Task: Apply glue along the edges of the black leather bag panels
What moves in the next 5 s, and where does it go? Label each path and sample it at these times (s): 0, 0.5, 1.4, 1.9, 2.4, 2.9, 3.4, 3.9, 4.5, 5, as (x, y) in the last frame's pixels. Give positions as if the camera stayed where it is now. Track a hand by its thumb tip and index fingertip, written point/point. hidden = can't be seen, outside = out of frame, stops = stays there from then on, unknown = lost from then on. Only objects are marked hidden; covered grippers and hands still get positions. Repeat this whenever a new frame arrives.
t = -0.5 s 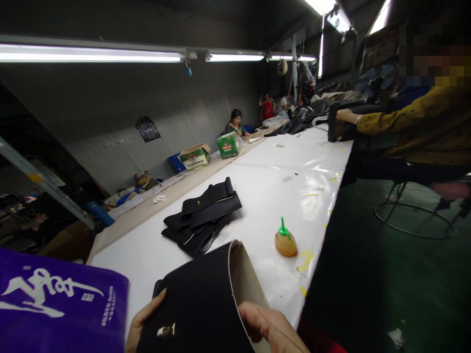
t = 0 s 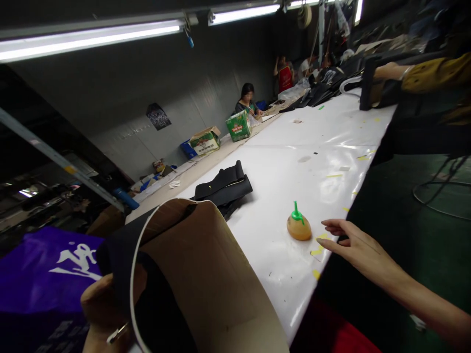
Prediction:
black leather bag body with metal clasp: (211, 274) (208, 268) (209, 261) (207, 282) (213, 295) (216, 301) stops
glue bottle with green nozzle: (299, 227) (295, 222) hidden hidden (315, 251) (292, 259) (290, 262) (297, 279) (291, 260) (296, 269)
right hand: (320, 237)/(322, 225) (291, 229)/(294, 214) unknown

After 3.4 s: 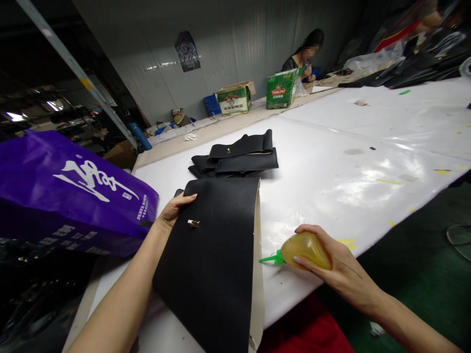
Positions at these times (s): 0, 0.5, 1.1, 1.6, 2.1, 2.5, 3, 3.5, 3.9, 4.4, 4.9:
black leather bag body with metal clasp: (213, 257) (213, 258) (214, 259) (213, 258) (214, 256) (214, 258) (214, 262) (211, 273) (210, 276) stops
glue bottle with green nozzle: (303, 252) (304, 269) (304, 249) (308, 259) (307, 267) (305, 274) (309, 293) (315, 294) (320, 321) (320, 309) (321, 318)
left hand: (197, 198)/(201, 191) (198, 198)/(203, 191) (198, 198)/(204, 191) (199, 198)/(204, 191) (198, 198)/(204, 191) (197, 199)/(203, 192) (197, 202)/(201, 194) (191, 214)/(194, 204) (189, 220)/(192, 204) stops
right hand: (297, 259)/(298, 236) (299, 267)/(296, 246) (301, 257)/(301, 238) (304, 264)/(301, 243) (301, 259)/(298, 242) (300, 272)/(296, 251) (305, 291)/(299, 268) (309, 304)/(302, 277) (313, 320)/(304, 289) (313, 308)/(306, 281) (315, 321)/(309, 293)

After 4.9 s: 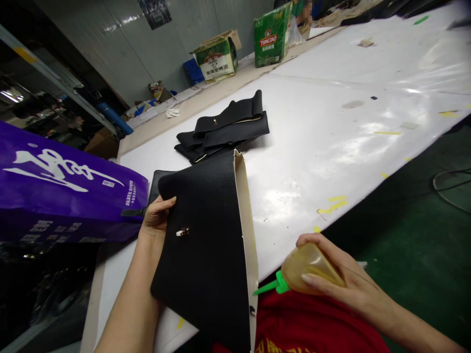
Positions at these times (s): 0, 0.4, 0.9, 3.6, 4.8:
black leather bag body with metal clasp: (206, 248) (206, 247) (206, 248) (199, 259) (175, 248)
glue bottle with green nozzle: (309, 270) (315, 277) (311, 277) (255, 205) (310, 196)
left hand: (176, 199)/(177, 183) (174, 201)/(173, 186) (174, 202)/(172, 189) (141, 217)/(183, 198) (123, 234)/(131, 218)
right hand: (304, 272)/(299, 249) (310, 272)/(308, 256) (307, 268)/(306, 254) unknown

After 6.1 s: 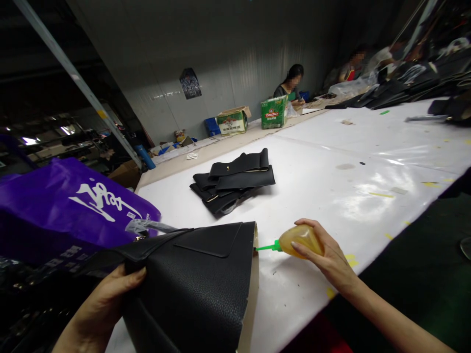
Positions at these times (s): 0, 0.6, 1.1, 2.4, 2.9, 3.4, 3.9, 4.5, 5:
glue bottle with green nozzle: (300, 241) (297, 240) (295, 241) (298, 244) (299, 251) (298, 257) (298, 256) (303, 256) (297, 264)
right hand: (294, 241)/(297, 226) (294, 237)/(297, 225) (293, 240)/(295, 227) (296, 242)/(299, 229) (297, 249)/(299, 233) (294, 257)/(296, 240) (295, 257)/(300, 240) (302, 257)/(306, 241) (293, 262)/(295, 246)

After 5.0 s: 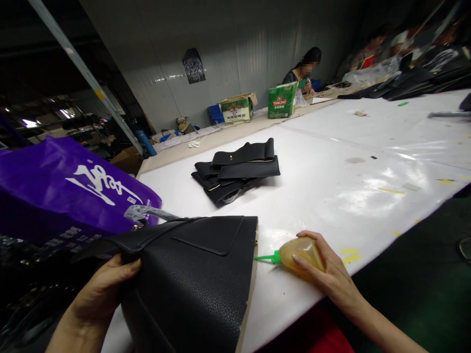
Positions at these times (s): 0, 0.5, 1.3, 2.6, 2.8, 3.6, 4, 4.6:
black leather bag body with metal clasp: (188, 279) (185, 280) (184, 281) (179, 287) stops
glue bottle with green nozzle: (300, 255) (296, 261) (298, 266) (297, 274) (296, 287) (298, 255) (295, 245) (293, 247)
left hand: (146, 256)/(151, 238) (142, 260)/(148, 241) (141, 261)/(147, 238) (135, 269)/(145, 248) (134, 269)/(144, 250) (133, 268)/(143, 250) (135, 267)/(142, 248) (138, 264)/(146, 246)
right hand: (296, 253)/(299, 238) (293, 255)/(295, 239) (296, 260)/(297, 243) (296, 279)/(298, 257) (294, 279)/(294, 257) (296, 258)/(298, 239) (293, 246)/(296, 230) (292, 247)/(295, 231)

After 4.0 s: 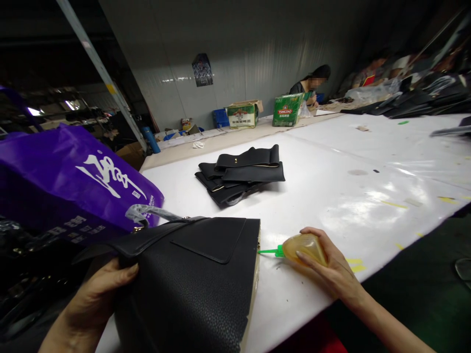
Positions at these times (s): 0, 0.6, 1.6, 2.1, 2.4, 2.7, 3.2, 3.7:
black leather bag body with metal clasp: (188, 281) (188, 284) (183, 292) (181, 294) stops
glue bottle with green nozzle: (302, 251) (300, 253) (305, 307) (310, 298) (308, 305) (304, 341) (308, 314) (307, 296)
left hand: (144, 260)/(149, 242) (147, 257)/(154, 241) (137, 265)/(143, 245) (131, 269)/(136, 243) (128, 270)/(134, 243) stops
right hand: (300, 251)/(303, 236) (299, 253)/(302, 237) (303, 306)/(302, 281) (309, 304)/(310, 280) (307, 305)/(308, 281) (303, 330)/(299, 297) (306, 319)/(304, 290) (304, 302)/(305, 277)

